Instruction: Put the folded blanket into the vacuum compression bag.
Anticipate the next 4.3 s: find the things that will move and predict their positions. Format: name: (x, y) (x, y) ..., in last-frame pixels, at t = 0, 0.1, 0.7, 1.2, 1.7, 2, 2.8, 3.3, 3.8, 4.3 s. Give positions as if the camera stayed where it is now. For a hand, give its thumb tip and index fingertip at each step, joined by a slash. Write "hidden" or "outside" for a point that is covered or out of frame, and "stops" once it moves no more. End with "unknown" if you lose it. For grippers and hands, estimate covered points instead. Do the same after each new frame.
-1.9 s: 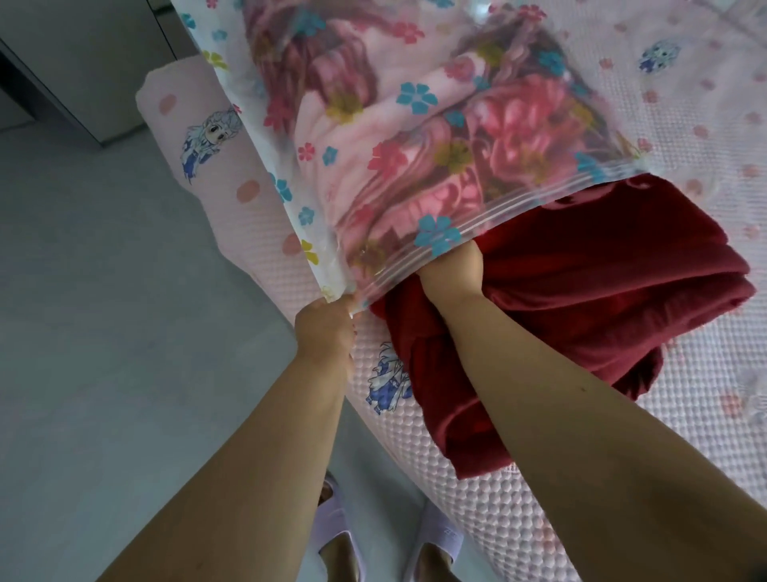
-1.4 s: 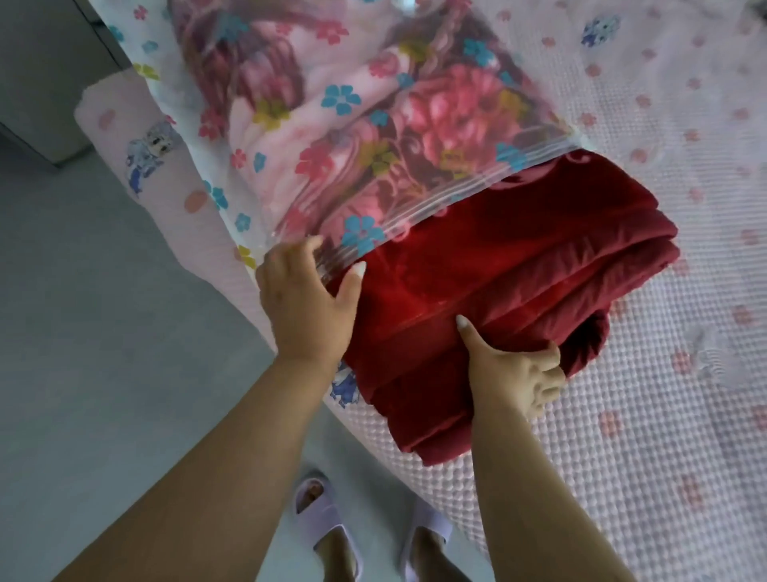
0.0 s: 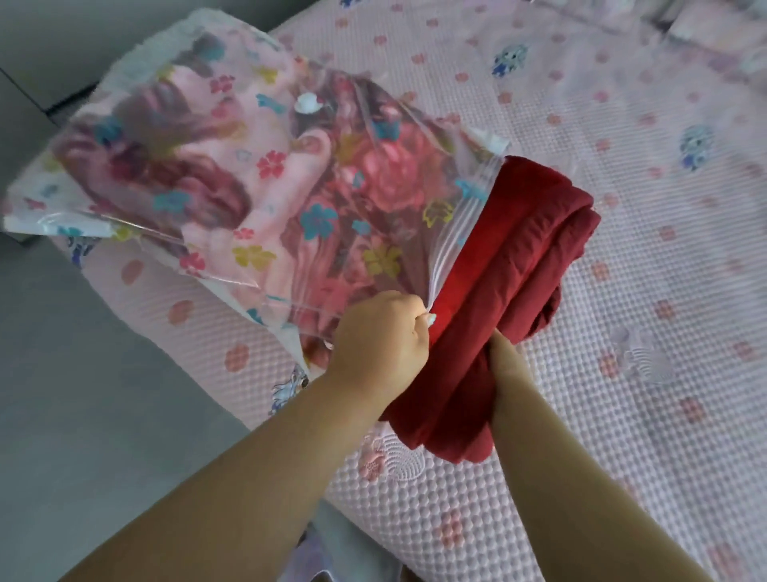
folded red and pink floral blanket: (342, 234) (349, 235) (365, 216) (387, 210) (415, 222) (426, 200) (394, 174) (363, 214) (307, 267) (289, 276)
clear flower-print vacuum bag: (258, 180) (269, 179) (302, 168) (323, 146) (347, 160) (352, 159) (330, 156) (285, 193) (270, 222) (260, 228)
left hand: (428, 308)/(413, 326) (430, 296)/(414, 307) (474, 200)/(461, 197) (508, 163)/(484, 162) (503, 168)/(496, 172) (508, 151)/(500, 152) (507, 163)/(489, 183) (340, 294)/(340, 308) (261, 395)/(248, 416) (300, 415)/(307, 407)
right hand: (471, 321)/(471, 334) (476, 330)/(479, 340) (533, 190)/(562, 175) (515, 184)/(535, 197) (515, 208)/(523, 214) (503, 201)/(510, 195) (490, 215)/(516, 201) (417, 313)/(453, 283) (340, 400)/(326, 442) (370, 382)/(352, 380)

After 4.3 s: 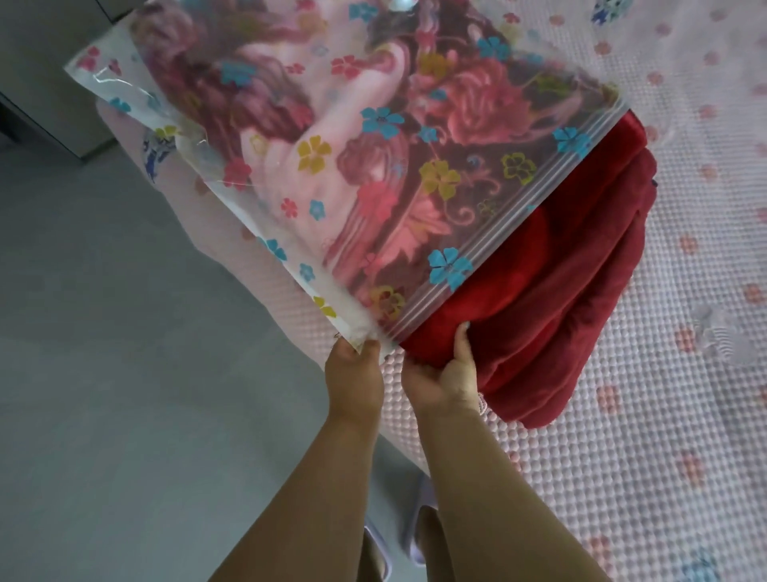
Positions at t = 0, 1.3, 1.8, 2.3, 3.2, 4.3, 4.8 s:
folded red and pink floral blanket: (413, 174) (421, 156) (425, 160) (420, 164) (419, 149) (435, 117) (464, 124)
clear flower-print vacuum bag: (360, 138) (355, 128) (359, 132) (353, 138) (363, 115) (408, 74) (427, 62)
left hand: (374, 338)/(380, 332) (403, 351)/(396, 338) (414, 333)/(390, 308) (387, 339)/(393, 331) (371, 346)/(379, 368) (596, 121)/(580, 108) (613, 62)/(604, 58)
right hand: (455, 311)/(428, 311) (492, 311)/(488, 332) (513, 300)/(494, 319) (506, 290)/(485, 314) (546, 306)/(532, 323) (618, 135)/(608, 190) (585, 125)/(598, 137)

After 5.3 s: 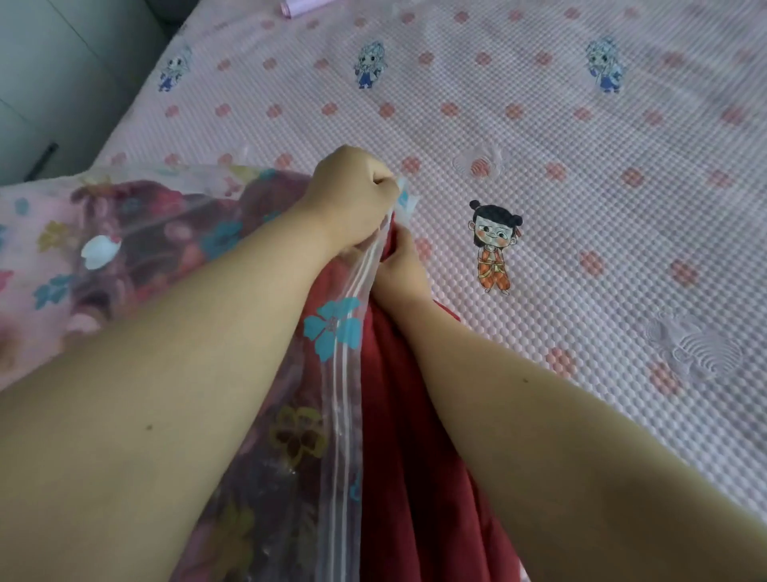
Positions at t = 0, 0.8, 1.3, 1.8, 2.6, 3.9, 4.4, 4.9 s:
folded red and pink floral blanket: (246, 396) (158, 447) (139, 494) (149, 449) (114, 522) outside (144, 524) (144, 473)
clear flower-print vacuum bag: (156, 348) (108, 458) (90, 523) (66, 573) (100, 516) (145, 538) (154, 517) (128, 504)
left hand: (385, 178)/(377, 209) (389, 492)/(344, 440) (325, 565)/(330, 550) outside outside outside outside outside
right hand: (339, 242)/(375, 225) (473, 438)/(450, 419) (399, 525)/(421, 453) (360, 493)/(408, 453) (329, 568)/outside outside unknown

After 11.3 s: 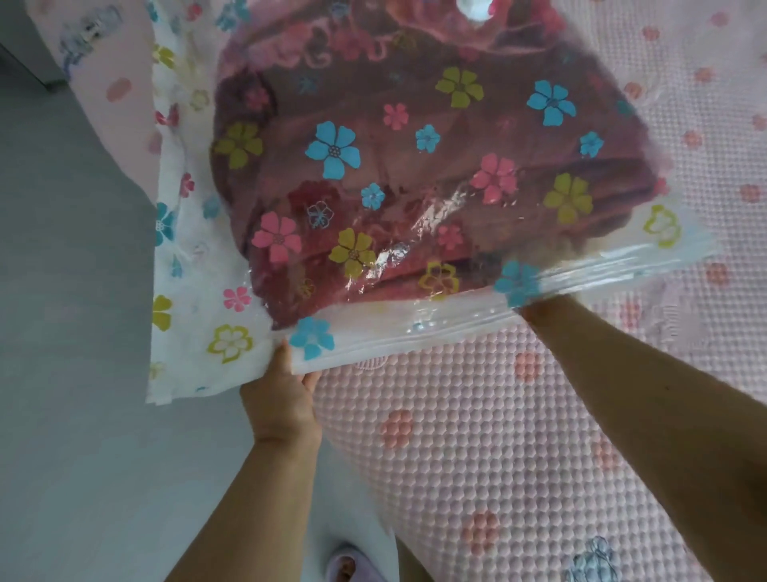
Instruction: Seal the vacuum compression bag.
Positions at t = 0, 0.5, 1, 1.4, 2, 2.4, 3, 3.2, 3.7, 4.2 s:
folded red and pink floral blanket: hidden hidden (405, 91) (401, 86) (401, 90) (405, 45) (378, 87) (393, 95) (527, 142) (607, 181)
clear flower-print vacuum bag: hidden hidden (388, 112) (393, 105) (395, 103) (398, 53) (368, 92) (385, 92) (523, 136) (603, 172)

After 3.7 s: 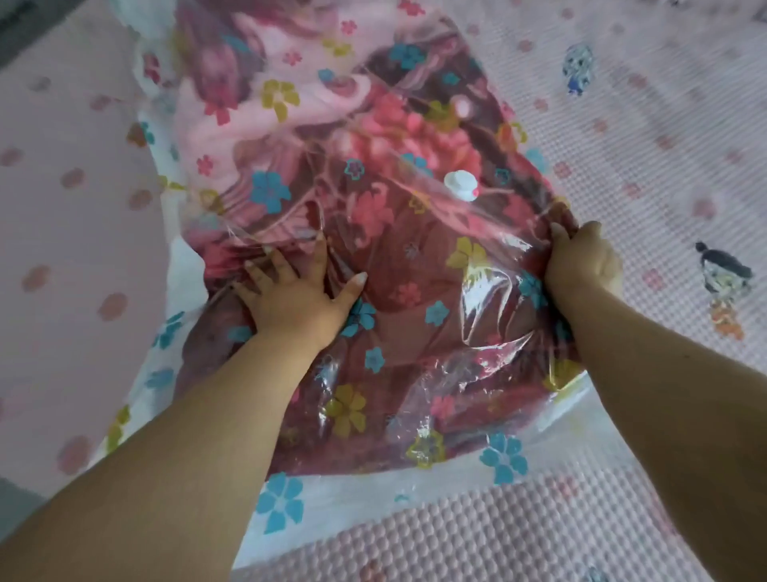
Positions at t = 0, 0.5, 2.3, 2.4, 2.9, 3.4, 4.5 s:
folded red and pink floral blanket: (366, 228) (445, 242) (426, 270) stops
clear flower-print vacuum bag: (354, 240) (429, 250) (403, 300) (406, 310) (402, 287) (393, 297) (380, 310)
left hand: (361, 273)/(316, 232) (337, 286)/(304, 242) (351, 512)/(348, 514) (352, 514)/(350, 510) (336, 511)/(322, 497) (294, 502)/(296, 501) (312, 521)/(326, 484)
right hand: (560, 224)/(581, 241) (527, 281)/(569, 256) outside outside (475, 445)/(514, 397) (397, 513)/(435, 477) outside/(384, 528)

